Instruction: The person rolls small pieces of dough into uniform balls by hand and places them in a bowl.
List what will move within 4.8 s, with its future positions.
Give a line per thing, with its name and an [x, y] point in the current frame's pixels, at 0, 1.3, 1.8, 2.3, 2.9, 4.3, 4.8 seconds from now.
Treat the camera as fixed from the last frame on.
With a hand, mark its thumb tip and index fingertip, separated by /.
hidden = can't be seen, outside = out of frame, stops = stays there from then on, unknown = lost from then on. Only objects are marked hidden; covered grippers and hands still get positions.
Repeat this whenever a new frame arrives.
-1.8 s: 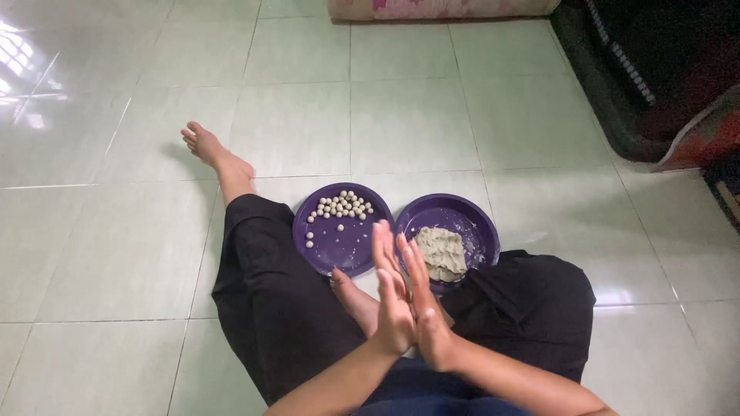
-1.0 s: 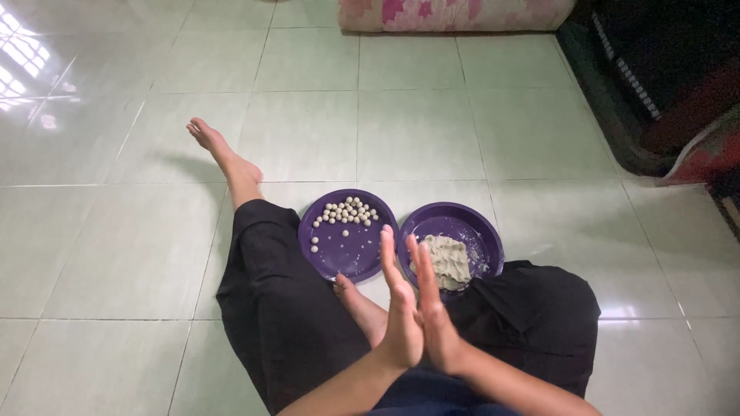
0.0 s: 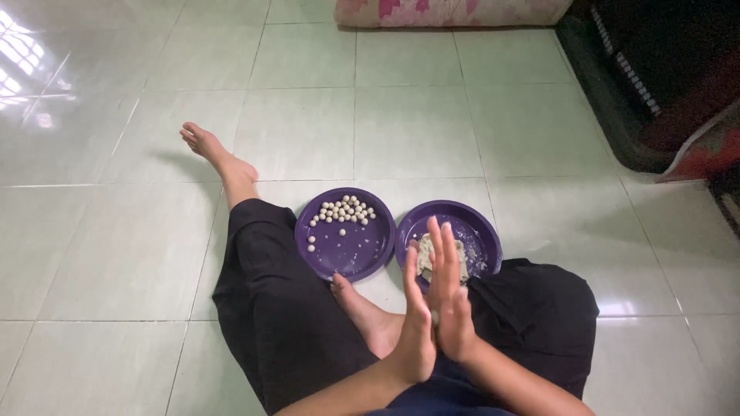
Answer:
small pale dough ball: [435, 317] [428, 320] [427, 318] [440, 320] [432, 313] [422, 304] [429, 302]
right hand: [461, 290]/[444, 224] [450, 316]/[443, 249] [442, 295]/[433, 238] [469, 287]/[455, 226] [456, 288]/[440, 229] [444, 287]/[433, 224] [450, 273]/[442, 216]

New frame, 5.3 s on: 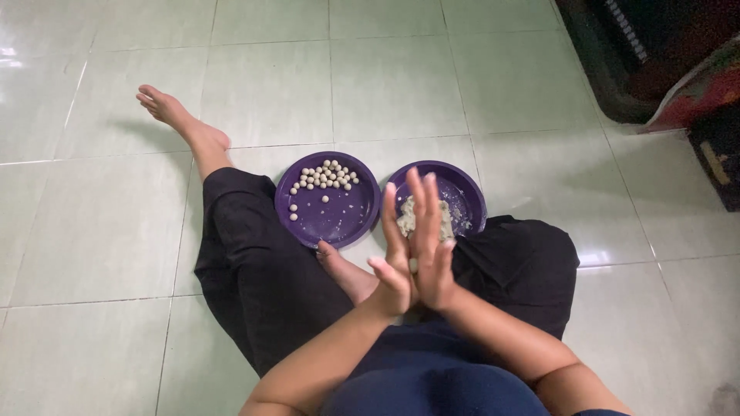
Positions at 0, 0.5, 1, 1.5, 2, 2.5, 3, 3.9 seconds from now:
left hand: [380, 267]/[395, 201] [376, 272]/[388, 208] [384, 285]/[392, 218] [378, 271]/[384, 206] [382, 277]/[385, 213] [382, 275]/[382, 211] [370, 264]/[371, 199] [375, 278]/[373, 212]
right hand: [442, 243]/[428, 174] [426, 250]/[405, 190] [435, 234]/[425, 177] [427, 260]/[410, 199] [423, 242]/[412, 188] [437, 240]/[427, 176] [421, 263]/[402, 197] [438, 235]/[423, 180]

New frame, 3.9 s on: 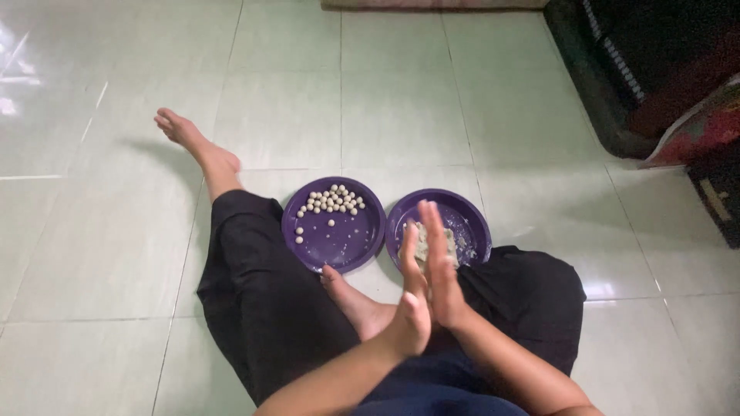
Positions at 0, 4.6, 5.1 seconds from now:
small pale dough ball: [429, 295] [418, 283] [415, 289]
left hand: [382, 303]/[380, 237] [388, 273]/[394, 215] [394, 244]/[404, 212]
right hand: [445, 261]/[430, 208] [419, 266]/[419, 203] [421, 266]/[410, 211]

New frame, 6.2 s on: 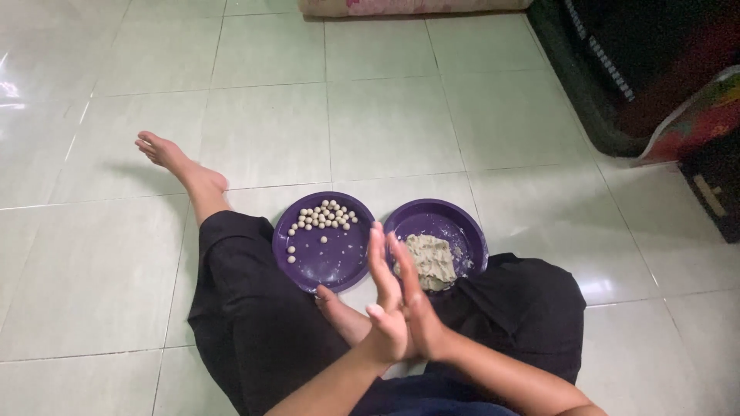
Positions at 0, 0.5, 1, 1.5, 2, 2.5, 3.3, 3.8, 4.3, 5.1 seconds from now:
small pale dough ball: hidden hidden [420, 308] [405, 316] [405, 306] [419, 310] [409, 306] stops
left hand: [353, 291]/[382, 229] [343, 271]/[396, 227] [356, 271]/[396, 230] [358, 259]/[386, 223] [366, 261]/[382, 230] [385, 265]/[393, 240] [327, 280]/[367, 221] [382, 328]/[366, 242] [391, 312]/[393, 234] [342, 296]/[373, 231]
right hand: [425, 282]/[408, 229] [416, 275]/[408, 226] [434, 271]/[425, 218] [425, 303]/[419, 241] [415, 283]/[409, 232] [434, 275]/[423, 220] [412, 289]/[419, 221] [433, 270]/[421, 210] [407, 292]/[424, 218] [431, 289]/[415, 223]

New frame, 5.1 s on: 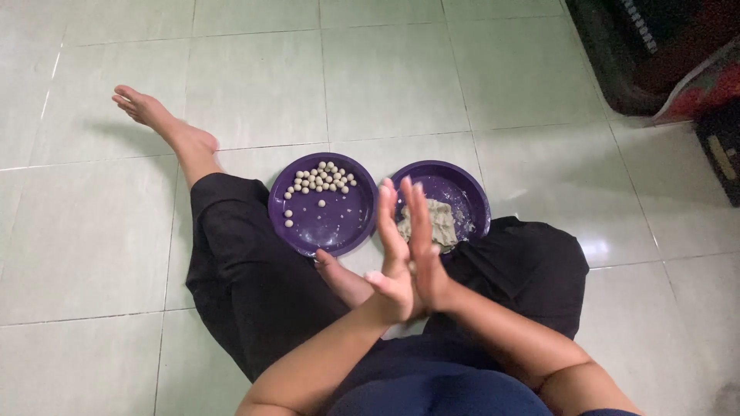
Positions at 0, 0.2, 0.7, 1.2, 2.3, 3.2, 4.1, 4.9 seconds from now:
left hand: [342, 261]/[373, 194] [338, 251]/[374, 187] [337, 258]/[393, 194] [388, 299]/[396, 198] [395, 201]/[396, 180] [359, 271]/[381, 192] [330, 252]/[402, 192] [336, 238]/[393, 185]
right hand: [436, 254]/[419, 185] [441, 271]/[421, 190] [435, 243]/[416, 179] [410, 276]/[437, 171] [447, 246]/[434, 167] [418, 274]/[433, 184] [445, 252]/[438, 176] [441, 268]/[421, 191]

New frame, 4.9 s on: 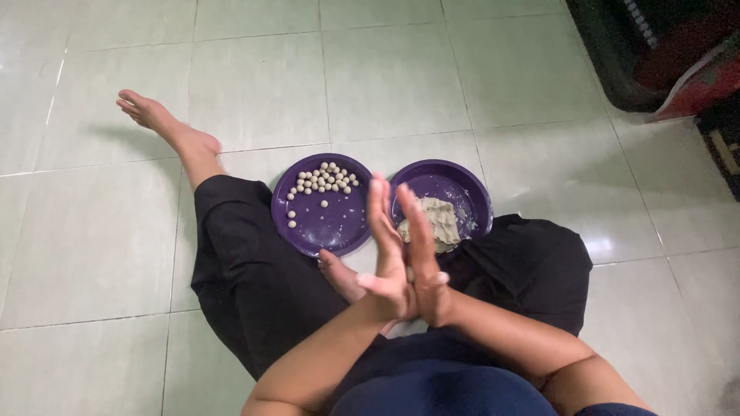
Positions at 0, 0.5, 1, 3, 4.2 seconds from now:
small pale dough ball: [410, 274] [410, 265] [419, 268] [429, 270] hidden
left hand: [336, 238]/[393, 186] [371, 249]/[384, 196] [377, 282]/[394, 195] [350, 238]/[407, 197] [312, 275]/[380, 192]
right hand: [441, 267]/[421, 190] [442, 271]/[418, 194] [452, 255]/[435, 177] [437, 254]/[445, 174] [426, 270]/[412, 199]

